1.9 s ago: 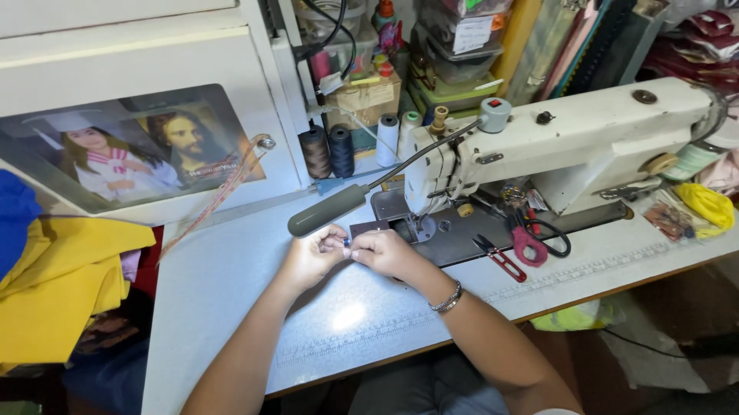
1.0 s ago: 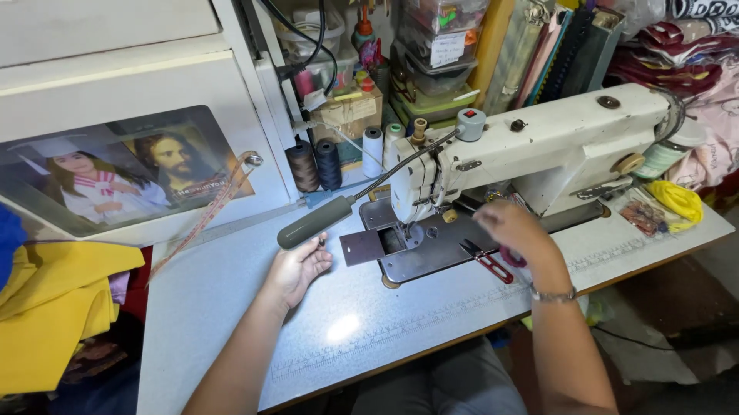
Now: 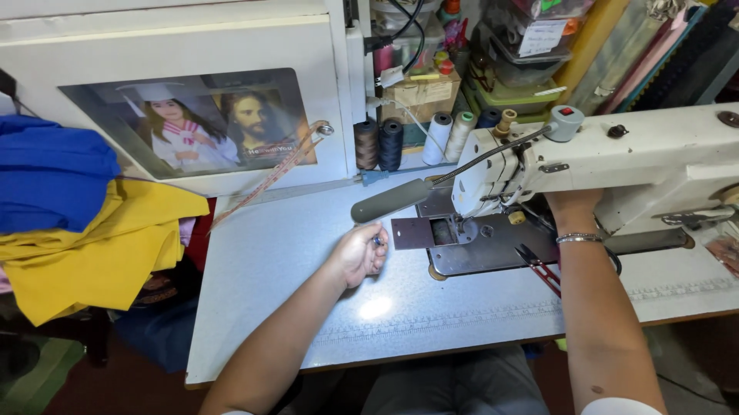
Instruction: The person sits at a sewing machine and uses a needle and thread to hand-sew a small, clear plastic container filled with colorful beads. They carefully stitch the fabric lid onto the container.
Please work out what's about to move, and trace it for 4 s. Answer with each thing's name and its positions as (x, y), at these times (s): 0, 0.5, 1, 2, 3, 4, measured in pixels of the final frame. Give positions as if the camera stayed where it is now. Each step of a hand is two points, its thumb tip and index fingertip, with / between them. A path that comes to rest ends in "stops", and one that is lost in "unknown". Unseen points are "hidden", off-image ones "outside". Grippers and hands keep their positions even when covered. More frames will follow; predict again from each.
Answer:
small clear plastic box of colorful bobbins: hidden hidden (432, 259) (391, 243) (400, 248) (395, 252)
small dark metal bobbin: (376, 242) (388, 252) hidden hidden (380, 240) hidden
left hand: (380, 224)/(385, 237) (397, 234)/(400, 248) (394, 251)/(396, 238) (399, 263)/(393, 227) (379, 252)/(390, 240) (390, 238)/(386, 230)
right hand: (531, 188)/(549, 181) (550, 193)/(574, 187) (435, 274)/(449, 268) (391, 261)/(393, 230) (416, 220)/(423, 211) (398, 232)/(399, 228)

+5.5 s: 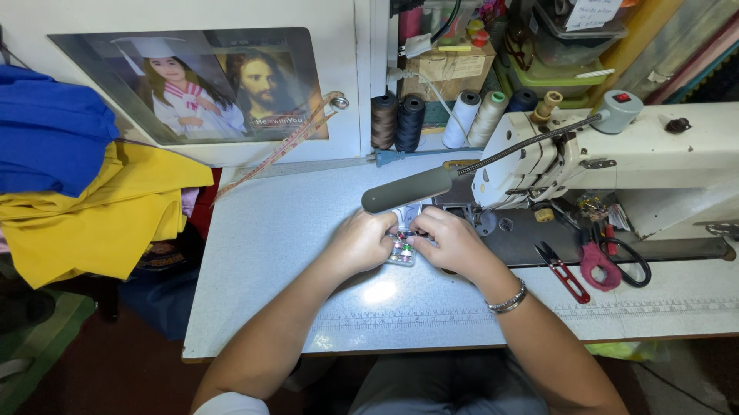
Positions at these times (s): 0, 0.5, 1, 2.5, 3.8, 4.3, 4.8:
left hand: (388, 238)/(391, 239) (392, 240)/(395, 239) (393, 241)/(392, 243) (397, 242)/(399, 240) (405, 244)/(407, 236) stops

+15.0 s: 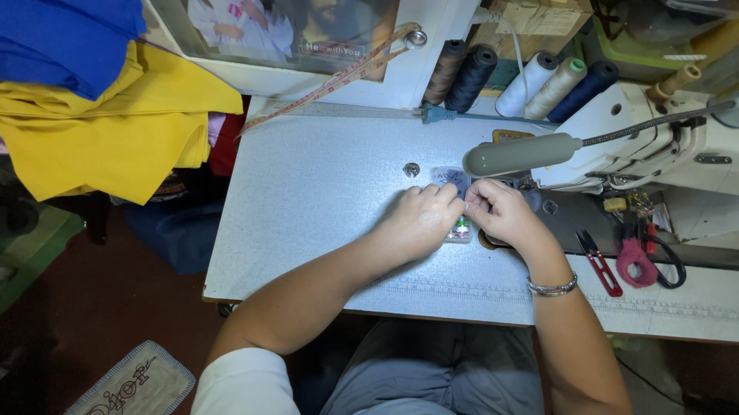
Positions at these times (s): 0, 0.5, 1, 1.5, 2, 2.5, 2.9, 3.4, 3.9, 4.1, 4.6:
left hand: (448, 211)/(450, 214) (451, 216)/(452, 210) (452, 220)/(456, 208) (455, 218)/(456, 209) (456, 218)/(456, 206) (448, 199)/(451, 185) (448, 199)/(454, 189) (453, 204)/(455, 193) (457, 208)/(459, 197) (459, 207)/(456, 198) (462, 213)/(461, 207)

